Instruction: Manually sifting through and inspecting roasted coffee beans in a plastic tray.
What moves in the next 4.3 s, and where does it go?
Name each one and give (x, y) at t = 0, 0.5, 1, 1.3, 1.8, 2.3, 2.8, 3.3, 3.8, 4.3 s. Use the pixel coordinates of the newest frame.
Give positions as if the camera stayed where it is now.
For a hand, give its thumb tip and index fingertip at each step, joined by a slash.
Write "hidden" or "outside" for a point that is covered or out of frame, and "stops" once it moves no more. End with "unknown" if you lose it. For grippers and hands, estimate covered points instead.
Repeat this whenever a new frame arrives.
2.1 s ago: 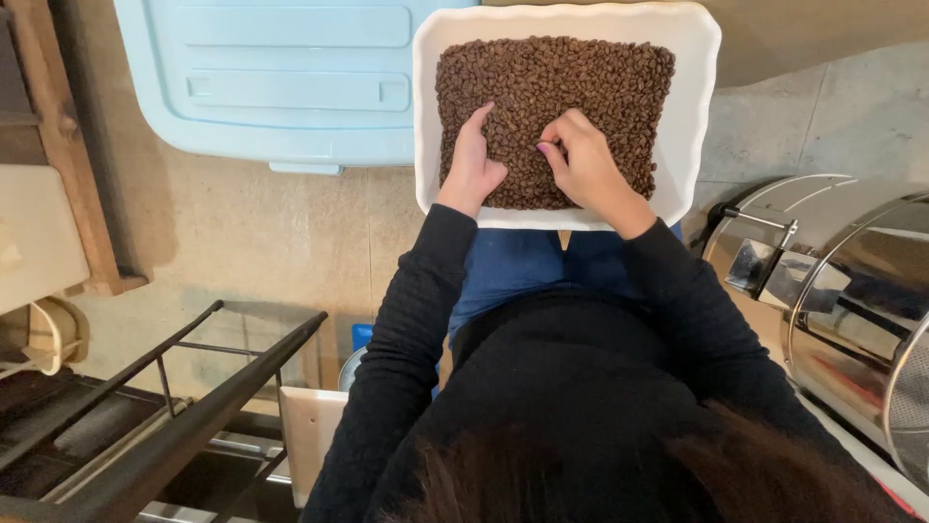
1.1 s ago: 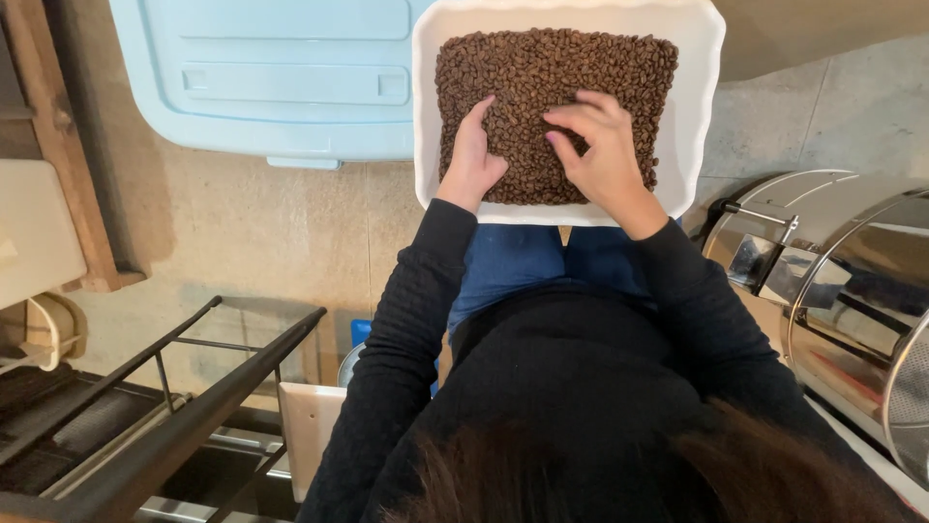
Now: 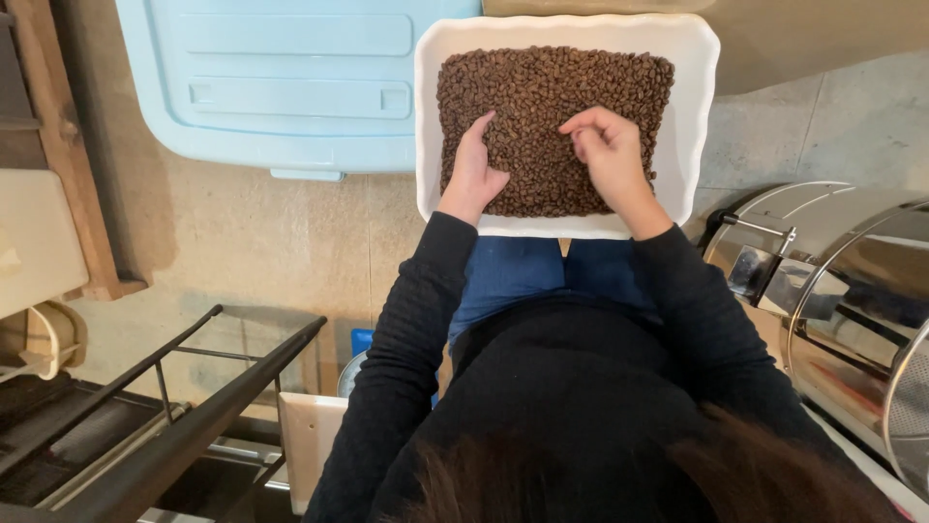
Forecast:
right hand: (585, 135)/(563, 132) (555, 125)/(547, 114) (549, 129)/(546, 120) (555, 132)/(552, 113) (573, 162)/(564, 149) (544, 134)/(531, 129) (533, 132)/(523, 123) (532, 128)/(522, 127) (568, 138)/(550, 146) (528, 150)/(518, 135)

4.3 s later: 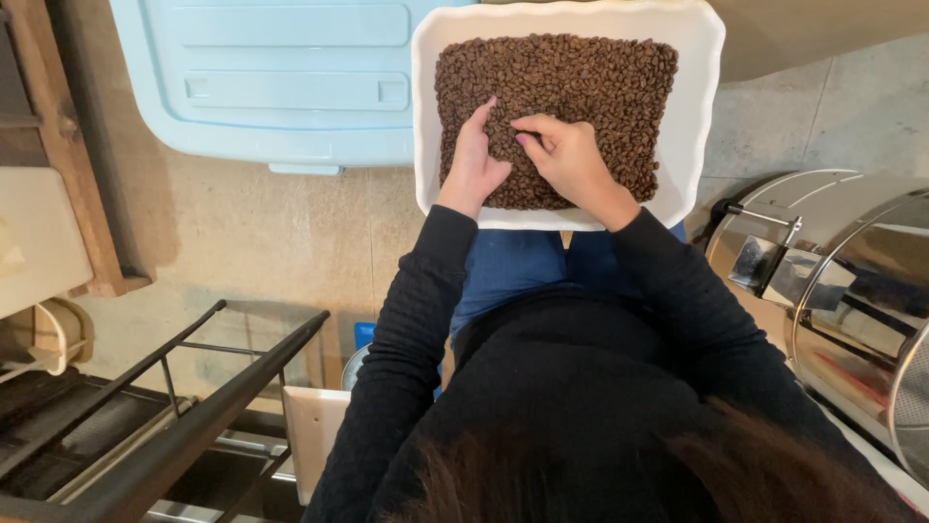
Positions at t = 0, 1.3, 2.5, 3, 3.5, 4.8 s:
right hand: (525, 141)/(515, 127) (572, 123)/(553, 132) (547, 112)/(541, 107) outside (641, 24)/(654, 46) (612, 136)/(617, 138)

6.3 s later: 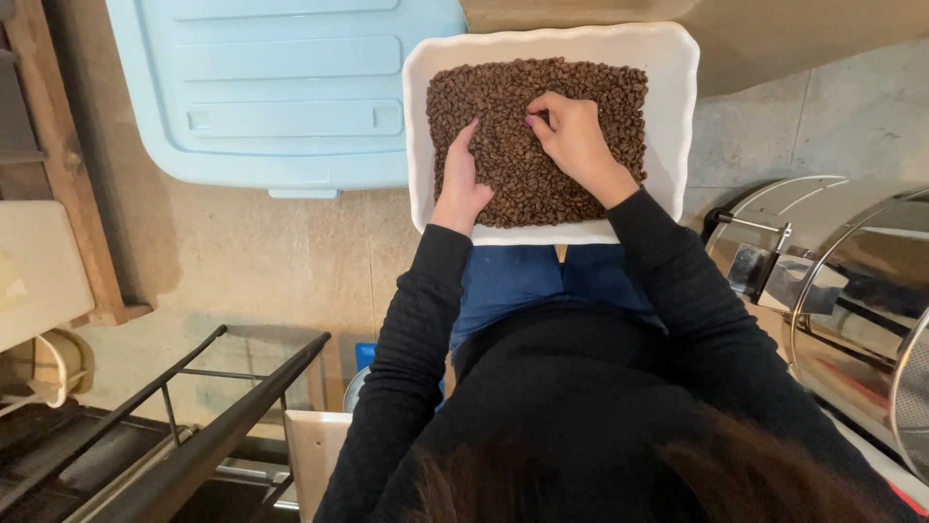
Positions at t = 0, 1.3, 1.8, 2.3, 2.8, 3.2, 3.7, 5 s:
roasted coffee beans: (523, 142) (519, 137) (518, 137) (524, 130) (525, 126) (522, 144) (513, 145) (532, 182)
left hand: (474, 122)/(500, 114) (474, 108)/(488, 112) (474, 107)/(488, 111) (472, 116)/(491, 116) (469, 115)/(495, 117) (478, 106)/(483, 119) (478, 115)/(488, 119) (473, 167)/(492, 169)
right hand: (533, 121)/(531, 114) (526, 148)/(514, 143) (535, 138)/(526, 142) (503, 151)/(494, 145) (494, 148)/(491, 146) (559, 127)/(537, 137) (516, 121)/(501, 115) (494, 174)/(492, 173)

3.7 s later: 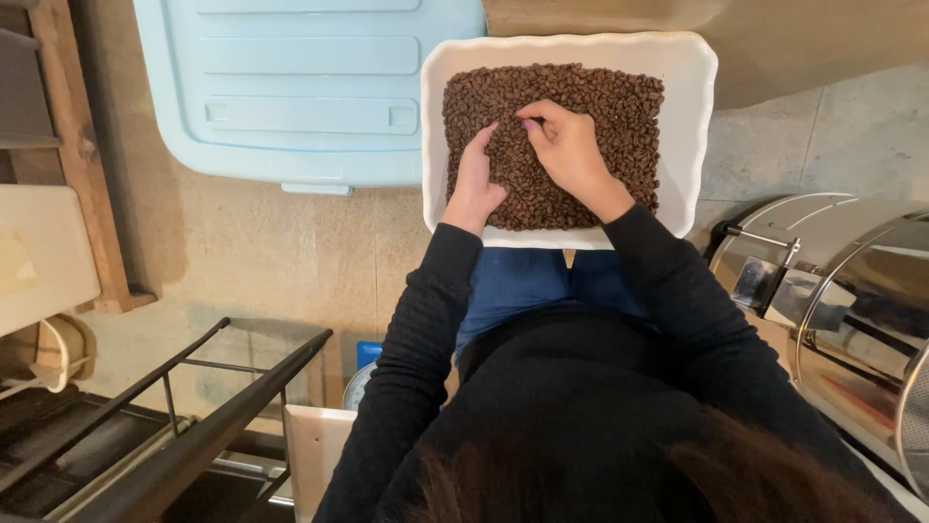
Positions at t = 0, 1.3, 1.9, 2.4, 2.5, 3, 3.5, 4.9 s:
roasted coffee beans: (528, 147) (544, 185) (544, 186) (550, 165) (549, 165) (549, 151) (538, 152) (539, 150)
left hand: (496, 116)/(504, 120) (486, 168)/(504, 171) (504, 150)/(501, 166) (506, 130)/(504, 136) (513, 117)/(501, 130) (525, 117)/(511, 122) (492, 124)/(512, 122) (493, 134)/(517, 127)
right hand: (533, 123)/(519, 117) (508, 175)/(506, 174) (630, 62)/(624, 74) unknown

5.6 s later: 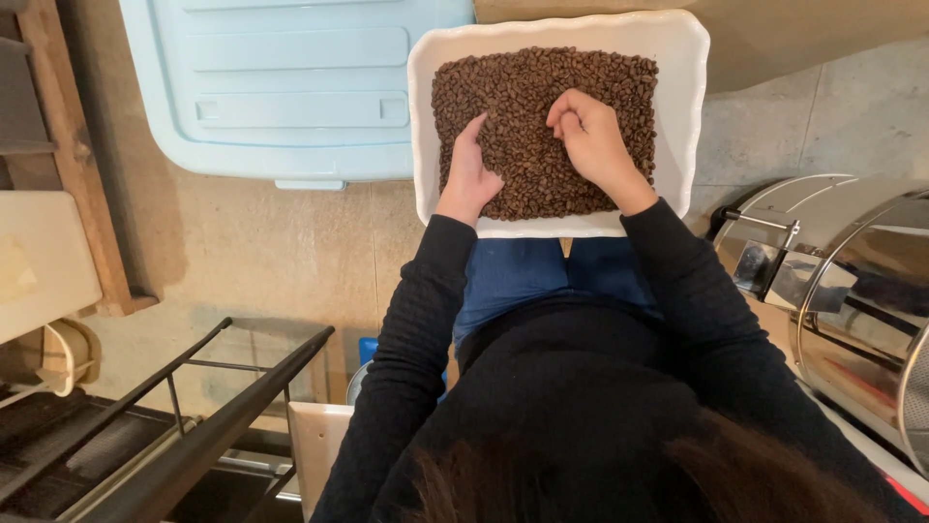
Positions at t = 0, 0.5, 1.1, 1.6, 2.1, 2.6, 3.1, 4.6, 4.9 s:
left hand: (484, 116)/(508, 110) (484, 104)/(500, 109) (492, 93)/(491, 108) (483, 101)/(491, 116) (482, 96)/(489, 113) (485, 113)/(511, 106) (485, 117)/(510, 110) (493, 89)/(492, 107) (487, 101)/(501, 106)
right hand: (570, 121)/(552, 125) (524, 139)/(511, 131) (534, 149)/(521, 138) (508, 119)/(496, 110) (507, 117)/(502, 117) (593, 99)/(572, 107) (554, 85)/(551, 76) (576, 166)/(566, 163) (569, 136)/(555, 130)

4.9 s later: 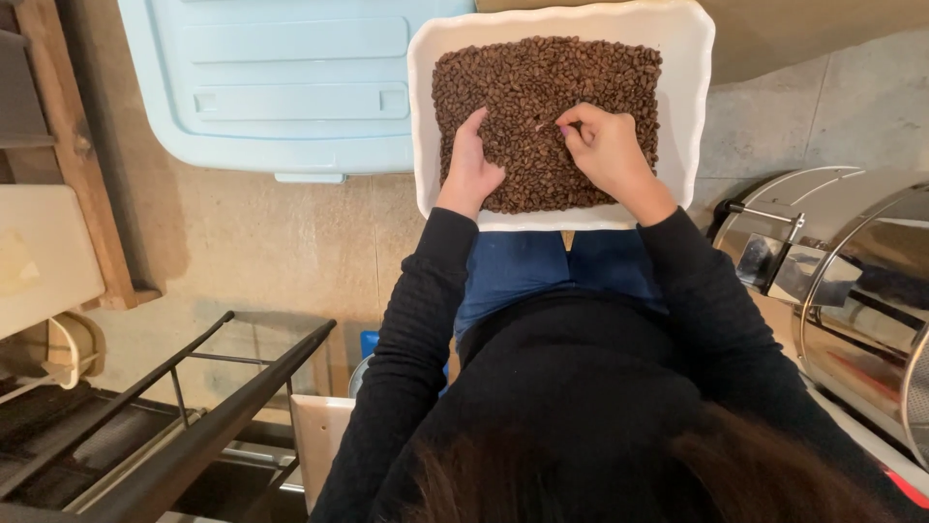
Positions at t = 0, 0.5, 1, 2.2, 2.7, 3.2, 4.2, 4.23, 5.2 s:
right hand: (573, 130)/(558, 125) (553, 159)/(543, 153) (588, 128)/(588, 134) (577, 129)/(561, 127) (544, 150)/(533, 149) (537, 129)/(523, 119) (547, 144)/(535, 140) (544, 146)/(532, 141) (524, 142)/(509, 135)

